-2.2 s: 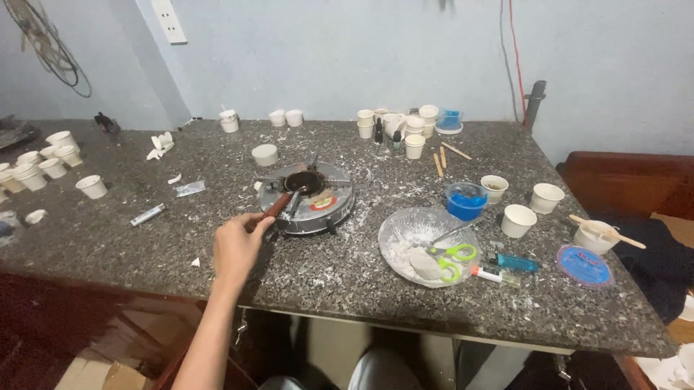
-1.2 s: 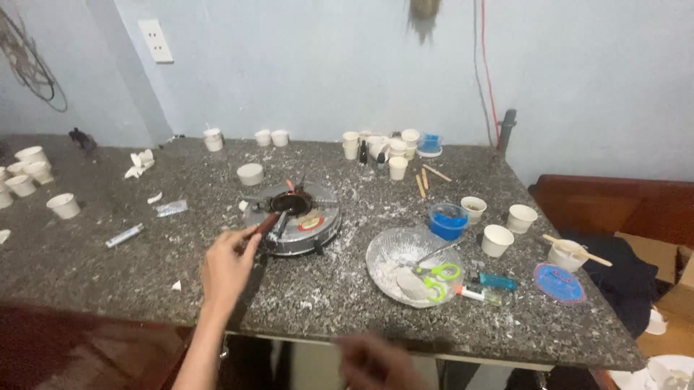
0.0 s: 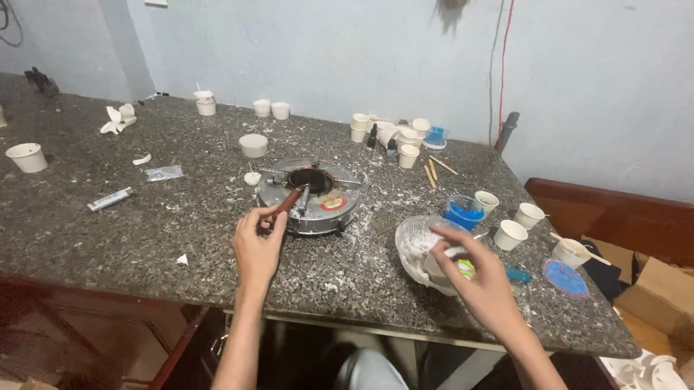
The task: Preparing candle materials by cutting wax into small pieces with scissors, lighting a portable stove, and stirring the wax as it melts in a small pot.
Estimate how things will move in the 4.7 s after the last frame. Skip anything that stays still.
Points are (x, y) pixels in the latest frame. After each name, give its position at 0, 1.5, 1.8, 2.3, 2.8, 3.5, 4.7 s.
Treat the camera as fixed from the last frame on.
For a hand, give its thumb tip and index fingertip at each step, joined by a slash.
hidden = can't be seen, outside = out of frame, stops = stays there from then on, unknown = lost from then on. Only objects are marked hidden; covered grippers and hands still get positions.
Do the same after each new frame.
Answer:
green-handled scissors: (464, 268) (464, 268) (464, 268) (464, 268) (456, 276) (458, 271) (458, 283)
right hand: (434, 254)/(429, 229) (502, 278)/(496, 268) (490, 277)/(503, 255) (472, 266)/(481, 247) (441, 266)/(442, 255) (470, 238)/(458, 238) (437, 271)/(445, 262)

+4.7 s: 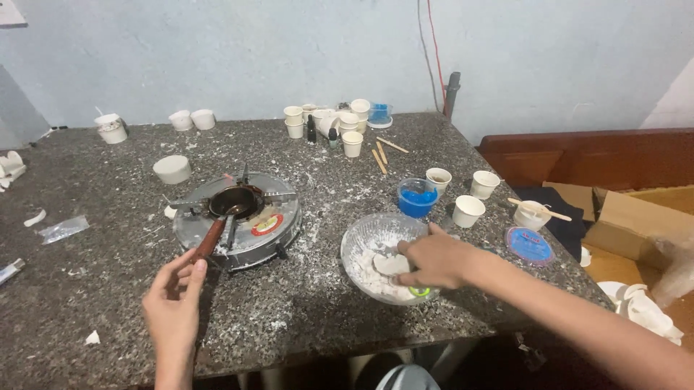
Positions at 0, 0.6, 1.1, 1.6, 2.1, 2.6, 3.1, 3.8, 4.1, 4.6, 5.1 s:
small pot with wooden handle: (230, 205) (230, 205) (230, 207) (229, 211) (237, 194) (231, 202) (232, 205) (232, 199) (232, 199) (235, 197) (280, 256)
green-handled scissors: (419, 284) (427, 263) (424, 265) (424, 263) (429, 258) (433, 258) (437, 255) (440, 255) (439, 256) (436, 262) (437, 265)
white wax chunk: (391, 264) (400, 240) (401, 238) (402, 234) (408, 225) (412, 226) (416, 222) (419, 222) (419, 225) (413, 232) (414, 235)
left hand: (202, 263)/(192, 250) (201, 263)/(192, 250) (198, 262)/(185, 245) (208, 252)/(198, 238) (205, 250)/(195, 240) (194, 251)/(188, 242) (194, 239)/(186, 228) (197, 257)/(191, 244) (198, 258)/(192, 245) (188, 256)/(170, 245) (202, 303)/(185, 290)
right hand: (390, 282)/(400, 265) (403, 256)/(409, 233) (403, 255)/(404, 223) (406, 252)/(406, 219) (408, 245)/(410, 213) (415, 245)/(419, 212) (419, 243)/(425, 209) (424, 243)/(428, 208) (422, 244)/(425, 210) (417, 252)/(420, 217) (418, 254)/(420, 220)

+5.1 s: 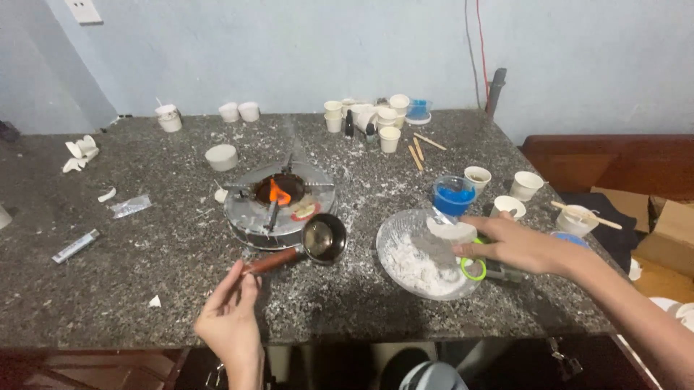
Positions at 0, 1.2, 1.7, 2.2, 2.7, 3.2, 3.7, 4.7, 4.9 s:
small pot with wooden handle: (319, 241) (337, 259) (339, 252) stops
green-handled scissors: (472, 261) (463, 263) (466, 263) (469, 260) (483, 256) (483, 258) (487, 263) stops
white wax chunk: (450, 230) (443, 234) (446, 233) (448, 229) (464, 224) (464, 225) (468, 230) stops
left hand: (251, 277)/(237, 263) (288, 310)/(279, 294) (313, 319)/(297, 296) (348, 317)/(343, 300) (412, 272)/(385, 263) (409, 272)/(381, 260) (306, 247)/(308, 263) (324, 239)/(317, 277) (323, 239)/(322, 278)
right hand: (454, 248)/(457, 216) (444, 250)/(448, 222) (450, 249)/(453, 219) (455, 246)/(453, 219) (468, 242)/(473, 212) (467, 244)/(472, 215) (471, 248)/(475, 219) (473, 251)/(478, 221) (471, 253)/(477, 222)

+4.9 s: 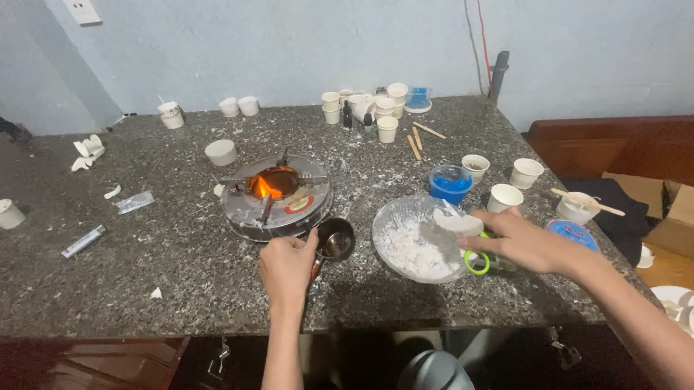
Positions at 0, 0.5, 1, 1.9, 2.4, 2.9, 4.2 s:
small pot with wooden handle: (333, 242) (333, 242) (333, 242) (282, 278) (128, 256) hidden (118, 248)
clear bowl of wax shavings: (424, 239) (424, 239) (424, 239) (424, 239) (424, 239) (424, 239) (357, 236)
green-handled scissors: (476, 255) (472, 254) (467, 253) (437, 264) (438, 261) (441, 262) (478, 211)
white wax chunk: (458, 223) (455, 223) (450, 223) (418, 236) (421, 239) (424, 247) (461, 179)
left hand: (315, 230)/(313, 267) (302, 239)/(301, 255) (210, 312)/(177, 296) (234, 326)/(227, 310) (120, 303)/(104, 303) unknown
right hand: (459, 241)/(469, 210) (456, 241)/(466, 210) (452, 241)/(463, 210) (416, 252)/(435, 249) (426, 256)/(442, 254) (437, 251)/(436, 238) (458, 189)/(451, 180)

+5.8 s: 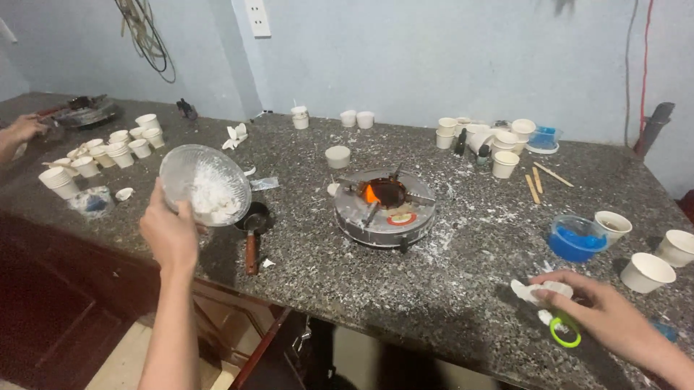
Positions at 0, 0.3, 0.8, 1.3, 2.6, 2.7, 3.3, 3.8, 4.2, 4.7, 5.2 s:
small pot with wooden handle: (253, 221) (253, 221) (253, 221) (253, 221) (276, 246) (316, 268) (540, 308) (545, 304) (565, 315) stops
clear bowl of wax shavings: (206, 186) (204, 193) (191, 234) (185, 265) (165, 285) (205, 290) (485, 248) (512, 225) (525, 226) (527, 228) (536, 229)
green-handled scissors: (561, 323) (561, 327) (565, 316) (539, 298) (556, 295) stops
white wax chunk: (542, 290) (543, 295) (544, 285) (518, 272) (529, 270) stops
left hand: (186, 199)/(158, 178) (180, 216)/(166, 191) (154, 243)/(181, 259) (131, 276)/(135, 277) (127, 325)/(110, 305) (164, 332)/(157, 307) (442, 262)/(416, 229) (476, 240)/(451, 206) (487, 243)/(462, 209) (490, 243)/(464, 211) (499, 250)/(475, 212)
right hand: (539, 289)/(527, 290) (541, 295)/(532, 293) (551, 290)/(539, 278) (527, 276)/(523, 266) (284, 288)/(296, 291) (329, 314)/(339, 316) (544, 367)/outside (552, 333)/(568, 326) (515, 266)/(508, 238) (498, 264)/(492, 241) (494, 255)/(491, 240)

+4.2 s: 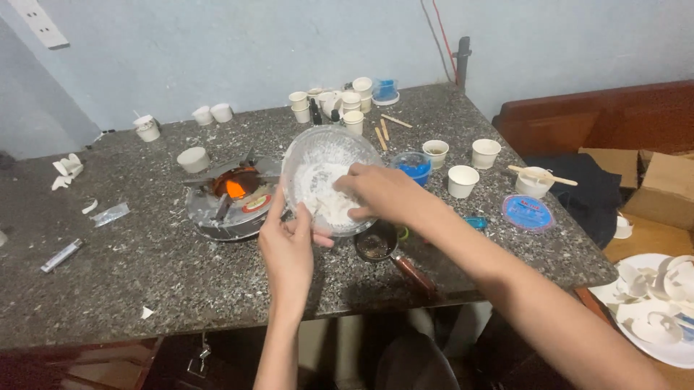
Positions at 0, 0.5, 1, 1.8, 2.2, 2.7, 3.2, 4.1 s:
clear bowl of wax shavings: (331, 180) (332, 181) (334, 180) (344, 186) (346, 184) (351, 184) (356, 186) (271, 244)
left hand: (302, 207)/(281, 181) (303, 205)/(282, 182) (308, 209)/(287, 181) (318, 214)/(304, 179) (321, 212)/(305, 176) (335, 213)/(322, 177) (348, 219)/(335, 180) (248, 278)/(217, 258)
right hand: (354, 215)/(343, 193) (343, 219)/(336, 200) (338, 211)/(333, 199) (323, 218)/(326, 204) (314, 196)/(323, 197) (323, 204)/(329, 193) (330, 204)/(337, 193) (274, 244)/(267, 240)

